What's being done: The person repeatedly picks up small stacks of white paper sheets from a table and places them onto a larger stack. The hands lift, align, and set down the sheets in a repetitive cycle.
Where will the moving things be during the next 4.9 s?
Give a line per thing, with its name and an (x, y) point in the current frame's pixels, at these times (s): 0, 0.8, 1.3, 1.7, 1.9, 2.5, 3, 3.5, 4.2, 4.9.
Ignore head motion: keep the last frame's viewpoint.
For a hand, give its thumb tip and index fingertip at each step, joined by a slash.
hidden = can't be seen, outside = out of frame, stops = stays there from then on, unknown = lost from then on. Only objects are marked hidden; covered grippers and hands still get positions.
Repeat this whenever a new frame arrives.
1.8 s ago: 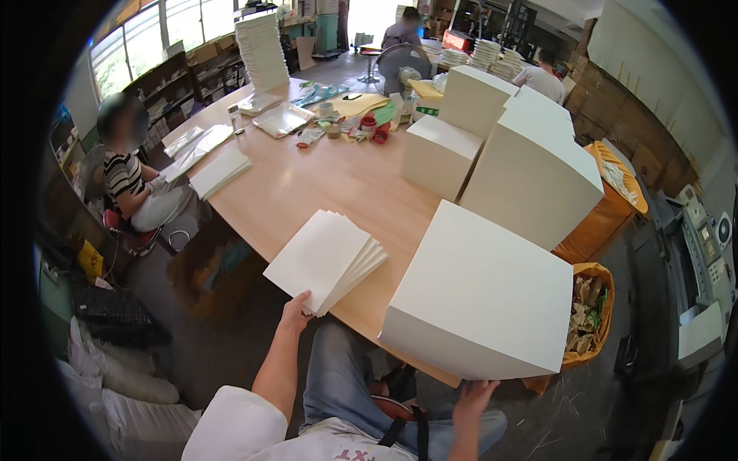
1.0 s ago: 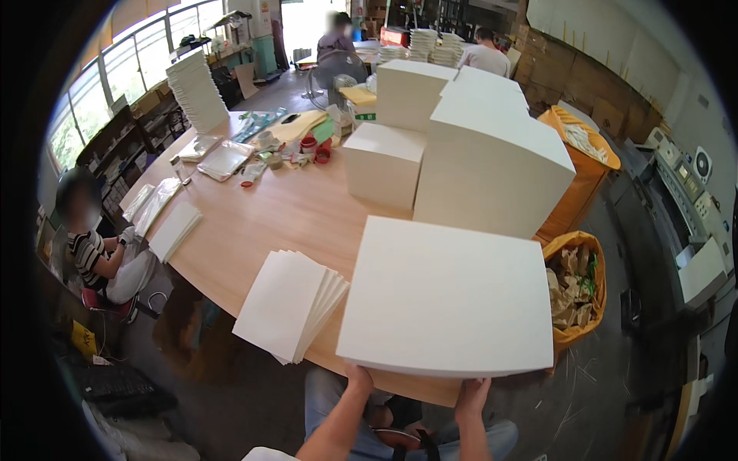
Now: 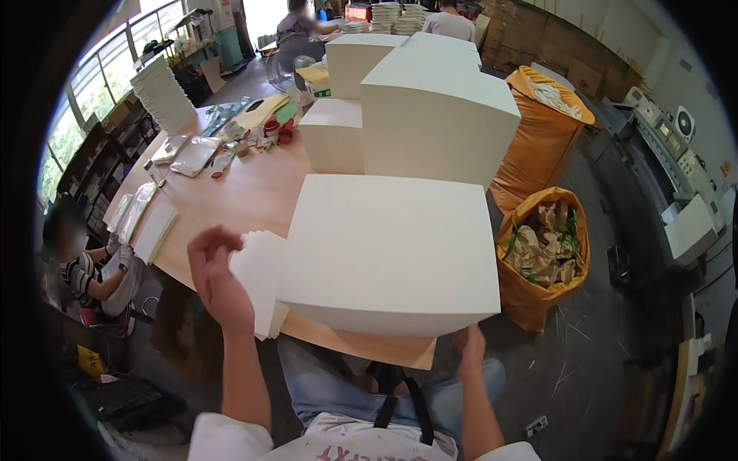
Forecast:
left hand: (224, 249)/(227, 230) (418, 272)/(426, 265) (424, 277)/(431, 262) (427, 311)/(436, 268) (428, 305)/(436, 253) (428, 311)/(442, 274) (428, 292)/(455, 231) (425, 294)/(445, 262) (429, 292)/(447, 258) (434, 313)/(467, 280)
right hand: (474, 320)/(461, 321) (496, 273)/(511, 307) (501, 247)/(503, 282) (510, 246)/(505, 286) (522, 247)/(508, 284) (511, 243)/(502, 275) (513, 242)/(496, 281) (496, 246)/(491, 278) (500, 248)/(491, 277) (433, 325)/(437, 298)

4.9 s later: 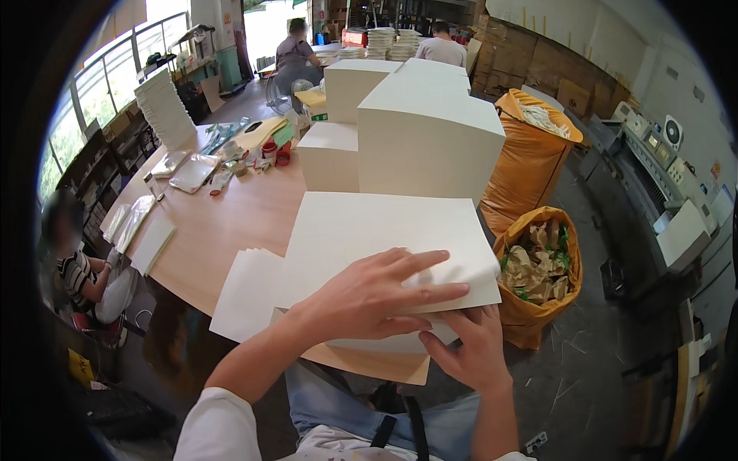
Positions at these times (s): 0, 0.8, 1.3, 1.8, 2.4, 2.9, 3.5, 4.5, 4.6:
thin bunch of white paper sheets: (390, 247) (378, 240) stops
left hand: (427, 320)/(457, 286) (429, 296)/(450, 266) (421, 287)/(444, 281) (426, 294)/(443, 280) (424, 305)/(450, 274) (426, 312)/(441, 282) (428, 299)/(443, 274) (428, 312)/(445, 283) (427, 313)/(446, 284)
right hand: (426, 333)/(430, 306) (485, 302)/(494, 323) (474, 306)/(494, 327) (482, 264)/(491, 295) (510, 256)/(495, 293) (494, 254)/(491, 290) (492, 257)/(490, 291) (479, 295)/(479, 301) (457, 308)/(461, 302)

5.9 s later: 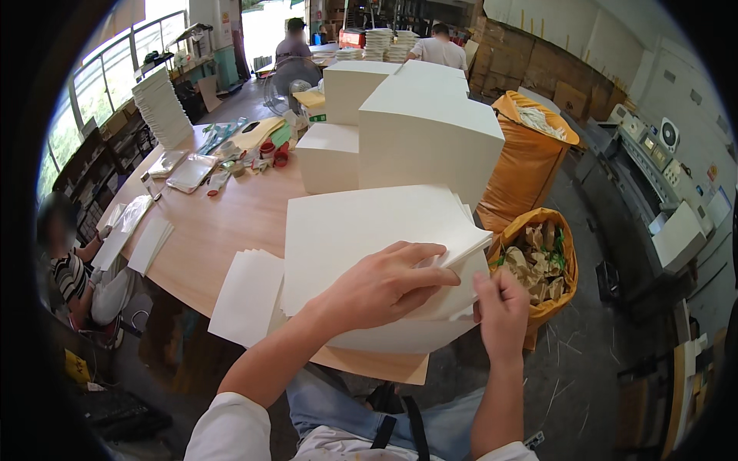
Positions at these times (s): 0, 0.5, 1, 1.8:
left hand: (432, 296)/(453, 282) (436, 319)/(454, 283) (433, 301)/(453, 280) (437, 309)/(452, 284)
right hand: (484, 272)/(489, 299) (499, 264)/(490, 298) stops

